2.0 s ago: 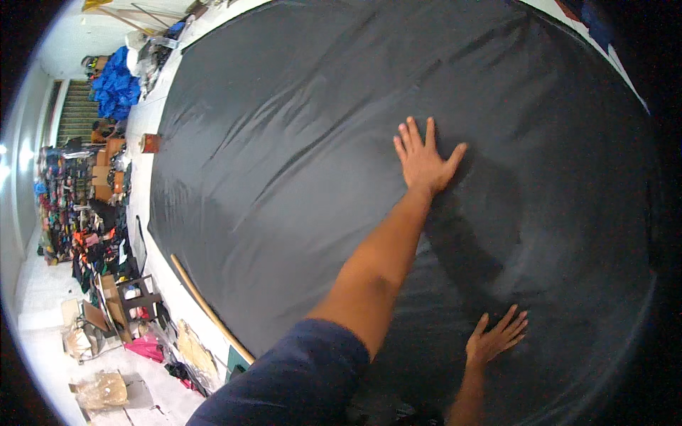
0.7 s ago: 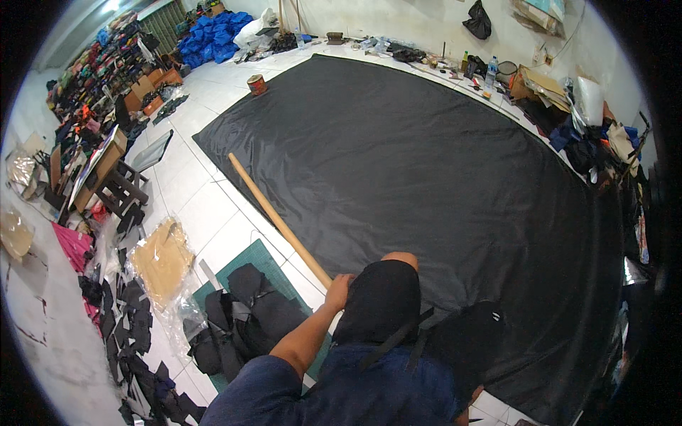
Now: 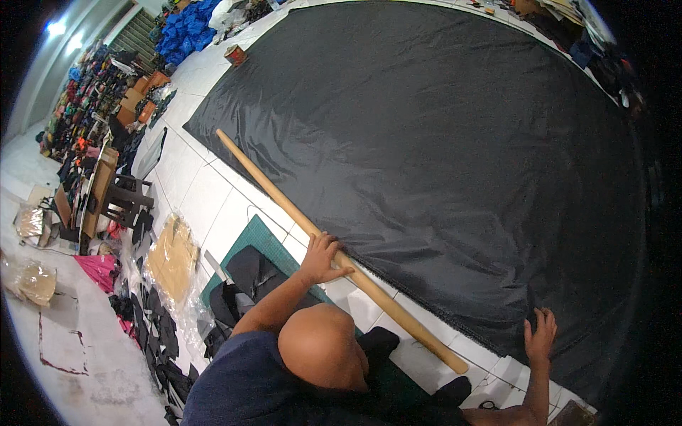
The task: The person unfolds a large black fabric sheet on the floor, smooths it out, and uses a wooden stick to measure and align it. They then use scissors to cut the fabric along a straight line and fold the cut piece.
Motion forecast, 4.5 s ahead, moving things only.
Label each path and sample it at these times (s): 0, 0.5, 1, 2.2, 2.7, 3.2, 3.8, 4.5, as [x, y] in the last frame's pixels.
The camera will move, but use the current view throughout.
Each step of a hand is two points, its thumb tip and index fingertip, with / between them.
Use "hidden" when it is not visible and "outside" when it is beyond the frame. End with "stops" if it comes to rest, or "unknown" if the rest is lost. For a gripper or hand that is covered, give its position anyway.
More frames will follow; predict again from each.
long tan wooden stick: [325, 244] [314, 251] [310, 248] [304, 260] stops
large black-handled scissors: [488, 406] hidden hidden hidden [500, 407] [513, 401] stops
large black fabric sheet with silver backing: [448, 160] [448, 160] [448, 160] [444, 150] [503, 230] [526, 205] [531, 189] [491, 174]
left hand: [351, 270]/[339, 245] [342, 292]/[333, 265] [321, 267]/[312, 243] [336, 223]/[334, 223] [300, 219]/[306, 222] [384, 275]/[393, 254] [463, 338]/[482, 323] [476, 342]/[486, 333]
right hand: [529, 326]/[539, 312] [454, 363]/[465, 345] [456, 360]/[463, 349] [524, 368]/[535, 363] [500, 398]/[509, 401] [495, 377]/[510, 367] [498, 353]/[504, 342] [503, 362]/[509, 358]

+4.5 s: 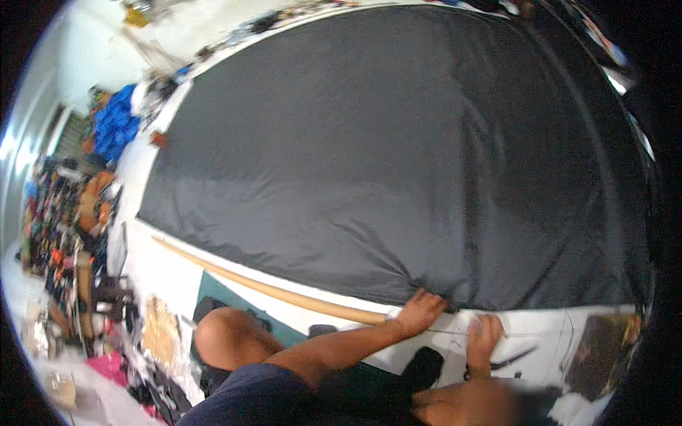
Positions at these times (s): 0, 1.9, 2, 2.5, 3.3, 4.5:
large black fabric sheet with silver backing: [389, 154] [443, 195] [445, 196] [444, 195] [483, 165] [450, 159]
left hand: [434, 315]/[443, 303] [436, 276]/[435, 274] [436, 276]/[435, 274] [436, 276]/[436, 271] [424, 296]/[427, 264] [439, 309]/[446, 301]
right hand: [475, 326]/[480, 320] [444, 315]/[452, 298] [443, 314]/[452, 297] [438, 309]/[445, 296] [420, 291]/[434, 269] [468, 368]/[484, 368]

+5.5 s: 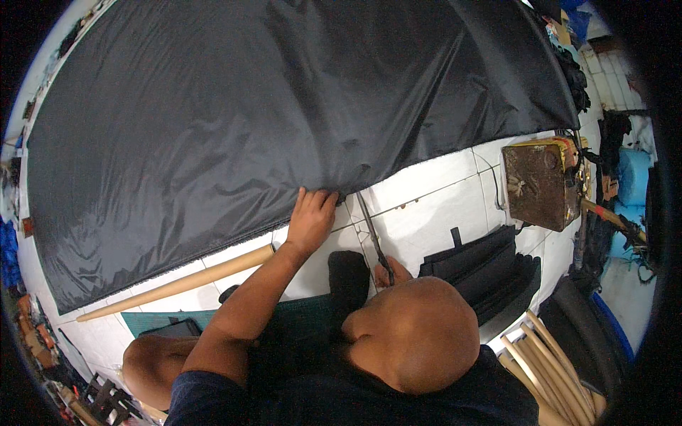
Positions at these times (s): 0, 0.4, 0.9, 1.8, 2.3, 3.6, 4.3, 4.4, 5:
large black-handled scissors: [374, 237] [361, 234] [355, 225] [339, 182] [332, 156] [312, 107] [278, 29] [277, 20] [263, 7]
large black fabric sheet with silver backing: [288, 96] [295, 98] [287, 97] [288, 80] [291, 76] [289, 82] [283, 79] [285, 75] [293, 81]
left hand: [331, 212]/[335, 193] [331, 216]/[337, 195] [332, 218]/[335, 196] [334, 225]/[337, 199] [332, 226]/[336, 200] [352, 232]/[350, 195] [349, 236]/[353, 200] [349, 236]/[354, 201] [273, 57]/[250, 38]
right hand: [363, 263]/[368, 265] [354, 254]/[362, 259] [352, 253]/[362, 258] [335, 210]/[350, 221] [325, 179]/[338, 191] [307, 127]/[320, 149] [268, 42]/[286, 62] [266, 29]/[281, 47] [257, 22]/[268, 38]

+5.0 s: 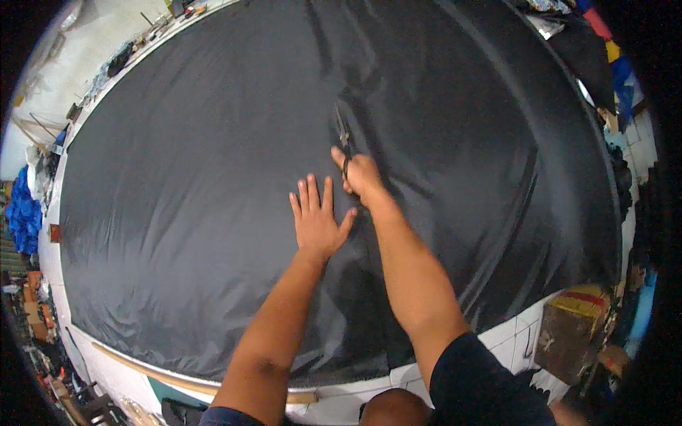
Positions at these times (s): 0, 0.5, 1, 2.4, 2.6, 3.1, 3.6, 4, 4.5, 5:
large black-handled scissors: [344, 140] [351, 150] [341, 101] [323, 41] [318, 30] outside outside [371, 51] [442, 179] [443, 145]
left hand: [349, 210]/[325, 179] [361, 228]/[335, 195] [364, 244]/[338, 209] [312, 71]/[293, 60] [314, 76]/[294, 64] [320, 81]/[300, 71] [324, 82]/[304, 72] [321, 81]/[300, 72] [327, 71]/[301, 59] [317, 191]/[321, 168]
right hand: [333, 151]/[345, 175] [343, 168]/[353, 187] [333, 110]/[343, 129] [317, 51]/[328, 63] [313, 39]/[321, 55] [306, 11]/[313, 21] [305, 1]/[313, 9] [362, 47]/[367, 49] [423, 159]/[447, 165] [427, 171]/[452, 165]

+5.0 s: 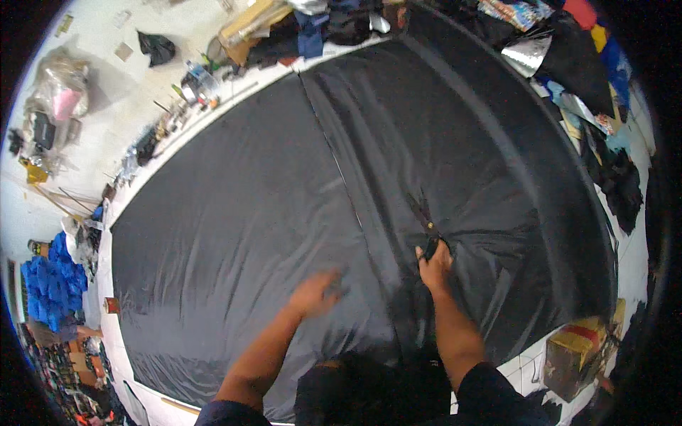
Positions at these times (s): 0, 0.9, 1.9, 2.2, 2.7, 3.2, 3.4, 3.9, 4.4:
large black-handled scissors: [429, 227] [470, 376] [464, 400] stops
large black fabric sheet with silver backing: [474, 186] [474, 186] [479, 148] [518, 121] [553, 52] [568, 38] [565, 82] [493, 61] [470, 58]
left hand: [337, 295]/[337, 275] [278, 425]/[272, 416] outside [479, 360]/[456, 361] [608, 169]/[597, 164] outside [328, 0]/[355, 6] [255, 1]/[287, 26] [204, 17]/[240, 38]
right hand: [420, 252]/[440, 240] [452, 384]/[453, 385] [573, 299]/[561, 303] [634, 315]/[630, 305] unknown

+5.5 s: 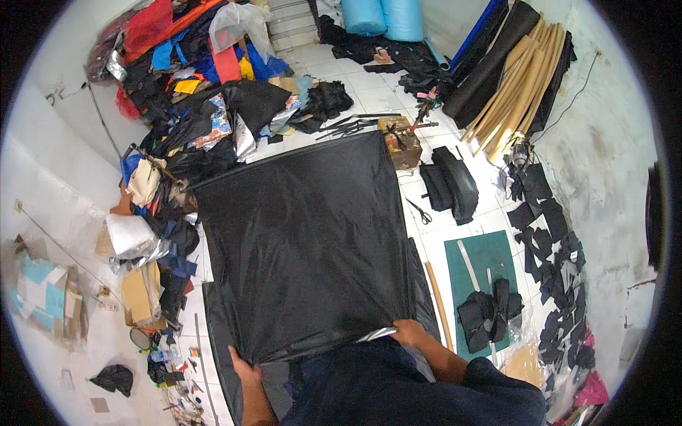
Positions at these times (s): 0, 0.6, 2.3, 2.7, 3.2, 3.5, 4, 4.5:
large black fabric sheet with silver backing: [304, 245] [299, 275] [298, 393] outside outside outside outside outside
left hand: [232, 346]/[242, 339] [204, 342]/[216, 334] [229, 425]/[239, 411] outside outside outside outside outside
right hand: [391, 334]/[395, 329] [373, 337]/[379, 329] [400, 401]/[409, 391] outside outside outside outside outside

